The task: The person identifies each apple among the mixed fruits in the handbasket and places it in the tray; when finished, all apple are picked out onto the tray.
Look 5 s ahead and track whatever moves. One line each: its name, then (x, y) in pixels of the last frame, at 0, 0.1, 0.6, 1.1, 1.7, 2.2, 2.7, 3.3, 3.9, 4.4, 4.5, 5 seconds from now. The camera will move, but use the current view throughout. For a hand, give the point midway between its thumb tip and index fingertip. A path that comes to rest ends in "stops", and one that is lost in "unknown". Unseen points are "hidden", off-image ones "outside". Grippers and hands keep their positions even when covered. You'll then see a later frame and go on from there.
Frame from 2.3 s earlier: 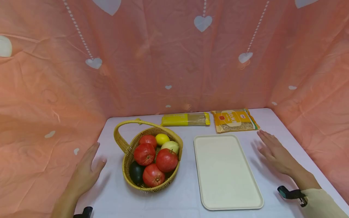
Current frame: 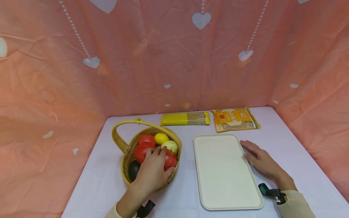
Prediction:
red apple: (168, 160) (169, 160) (165, 159) (164, 160) (195, 166) (219, 160) (229, 155) (233, 157) stops
left hand: (168, 159) (168, 159) (165, 158) (164, 159) (194, 164) (219, 158) (228, 153) (232, 155) (232, 155) (230, 165) (226, 170) (182, 176)

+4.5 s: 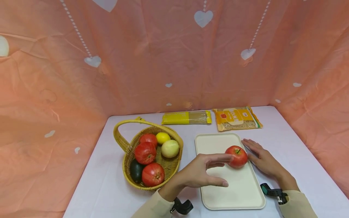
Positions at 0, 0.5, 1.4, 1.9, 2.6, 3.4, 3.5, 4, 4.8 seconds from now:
red apple: (145, 153) (145, 153) (145, 153) (147, 152) (147, 153) (147, 152) (148, 152) (145, 156) (180, 170)
left hand: (228, 169) (184, 176) (138, 148) (146, 144) (150, 147) (147, 149) (147, 149) (144, 153) (178, 168)

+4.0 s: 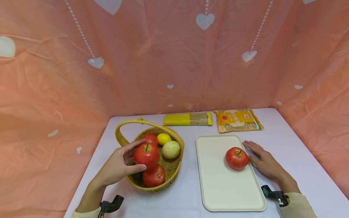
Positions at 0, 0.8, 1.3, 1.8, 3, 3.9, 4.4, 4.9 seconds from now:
red apple: (147, 156) (181, 170) (202, 170) (212, 164) (216, 157) stops
left hand: (145, 153) (179, 168) (201, 169) (211, 163) (215, 155) (206, 170) (152, 164) (153, 167)

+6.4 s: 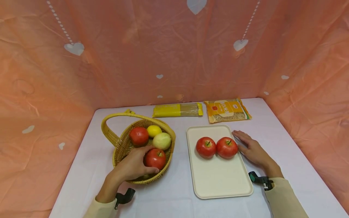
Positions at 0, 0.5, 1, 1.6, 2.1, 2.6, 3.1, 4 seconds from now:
red apple: (155, 160) (153, 154) (171, 166) (200, 169) (219, 173) (229, 173) (231, 172) (232, 172)
left hand: (155, 159) (152, 154) (168, 166) (198, 169) (217, 172) (227, 172) (230, 170) (192, 180)

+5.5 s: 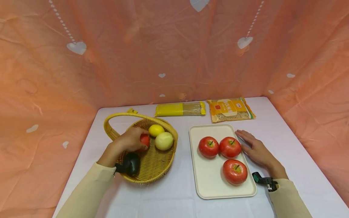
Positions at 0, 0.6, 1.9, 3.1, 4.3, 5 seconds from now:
red apple: (143, 139) (143, 143) (150, 150) (184, 175) (213, 173) (213, 173)
left hand: (147, 140) (142, 143) (147, 150) (183, 174) (213, 171) (187, 167)

